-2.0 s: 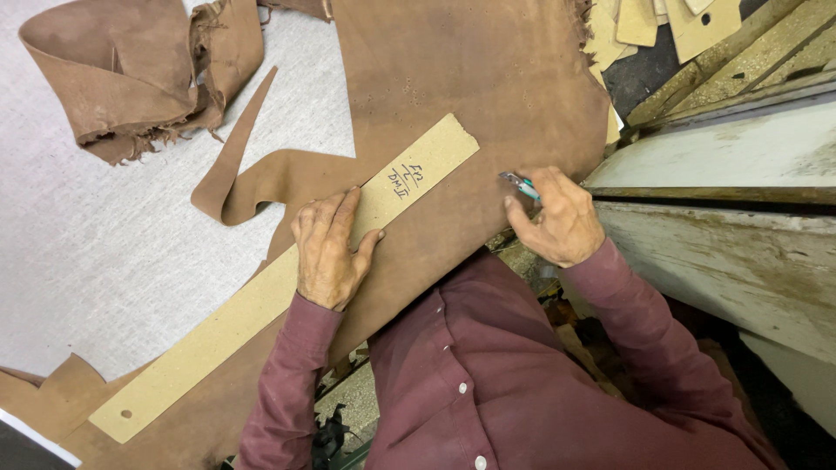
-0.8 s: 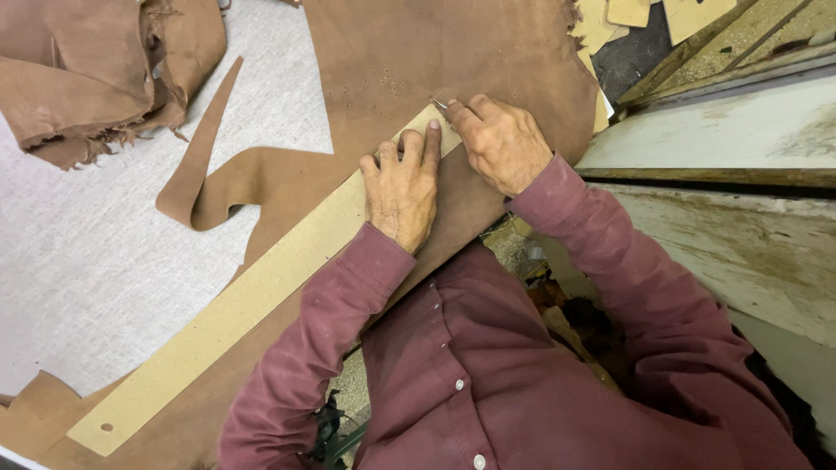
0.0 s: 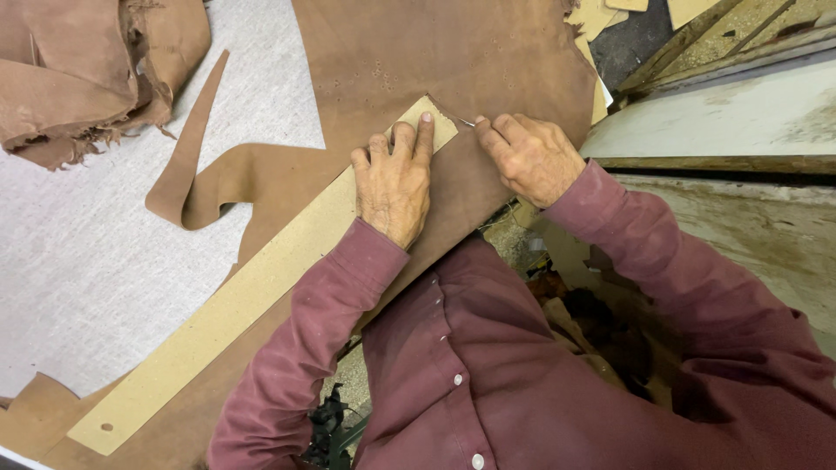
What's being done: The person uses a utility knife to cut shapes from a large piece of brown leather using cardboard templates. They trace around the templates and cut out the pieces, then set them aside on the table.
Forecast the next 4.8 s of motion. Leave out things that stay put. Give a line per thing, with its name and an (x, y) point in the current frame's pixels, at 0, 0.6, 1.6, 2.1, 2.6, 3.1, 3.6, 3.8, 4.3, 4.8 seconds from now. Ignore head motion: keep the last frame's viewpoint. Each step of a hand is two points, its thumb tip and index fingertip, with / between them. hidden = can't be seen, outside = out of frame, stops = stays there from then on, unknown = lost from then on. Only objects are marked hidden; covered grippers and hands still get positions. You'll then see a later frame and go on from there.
teal utility knife: (472, 124) (482, 124) (513, 103) (568, 65) (609, 94) (478, 126) (474, 125) (482, 131) (462, 194) (362, 167)
long cardboard strip template: (264, 275) (264, 275) (264, 275) (264, 275) (264, 275) (264, 275) (264, 275) (246, 324) (252, 283) (183, 322)
left hand: (414, 164)/(423, 113) (408, 152)/(425, 106) (382, 161)/(413, 109) (372, 161)/(411, 113) (377, 167)/(410, 119) (394, 176)/(407, 122) (394, 173)/(405, 121) (393, 175)/(399, 127) (249, 328)/(198, 299) (176, 335)/(118, 324)
right hand: (505, 147)/(481, 118) (512, 143)/(492, 118) (453, 169)/(443, 160) (504, 129)/(489, 123) (512, 112)/(508, 104) (479, 140)/(486, 122) (476, 142)/(480, 130) (489, 146)/(491, 139) (425, 200)/(429, 158) (351, 191)/(348, 163)

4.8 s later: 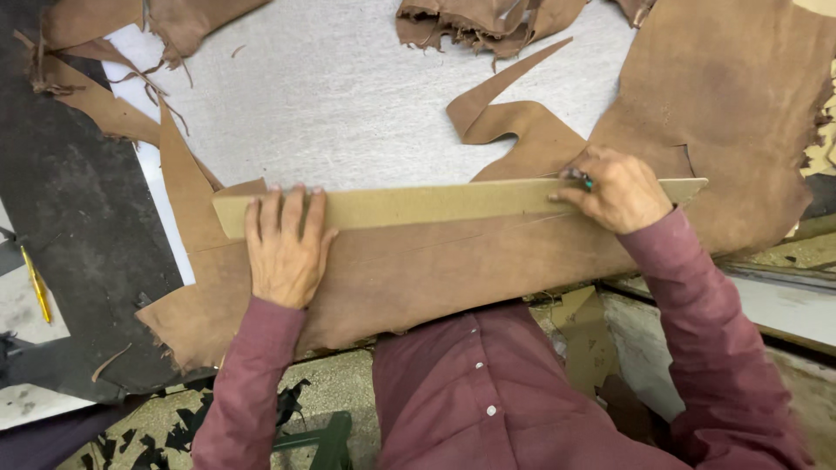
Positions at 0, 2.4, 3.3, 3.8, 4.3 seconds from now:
teal utility knife: (583, 180) (746, 133) (450, 283) (520, 245) (522, 249)
long cardboard strip template: (457, 202) (453, 115) (447, 105) (444, 113) outside
long brown leather strip: hidden (470, 70) outside stops
left hand: (333, 228)/(314, 189) (166, 98)/(163, 71) (365, 156)/(354, 100) (375, 138)/(373, 114) outside
right hand: (560, 194)/(569, 172) outside (431, 279)/(422, 276) (493, 240)/(489, 235) (496, 244)/(490, 241)

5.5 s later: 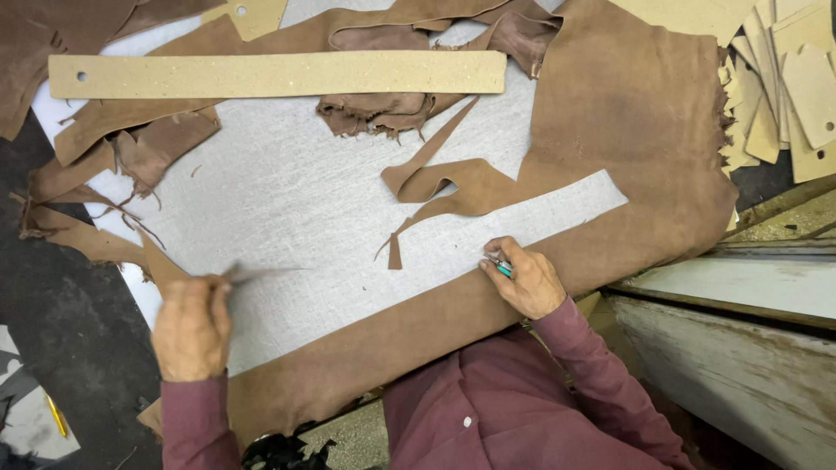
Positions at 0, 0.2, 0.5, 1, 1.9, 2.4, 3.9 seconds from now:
teal utility knife: (500, 266) (502, 265) (518, 255) (528, 253) (555, 211) (528, 217) (571, 223)
large brown leather hide: (647, 209) (647, 209) (647, 209) (636, 188) (632, 179) (606, 177) (616, 193)
jagged V-shaped leather scrap: (165, 268) (210, 293) stops
left hand: (224, 287)/(217, 284) (319, 229)/(279, 201) (371, 178)/(373, 160) (328, 201)/(279, 190) (364, 201)/(336, 180) (288, 170)/(280, 166) (473, 290)/(442, 225)
right hand: (481, 261)/(488, 244) (488, 264)/(492, 245) (505, 256)/(509, 236) (513, 258)/(518, 234) (539, 217)/(549, 197) (514, 224)/(523, 200) (577, 233)/(578, 213)

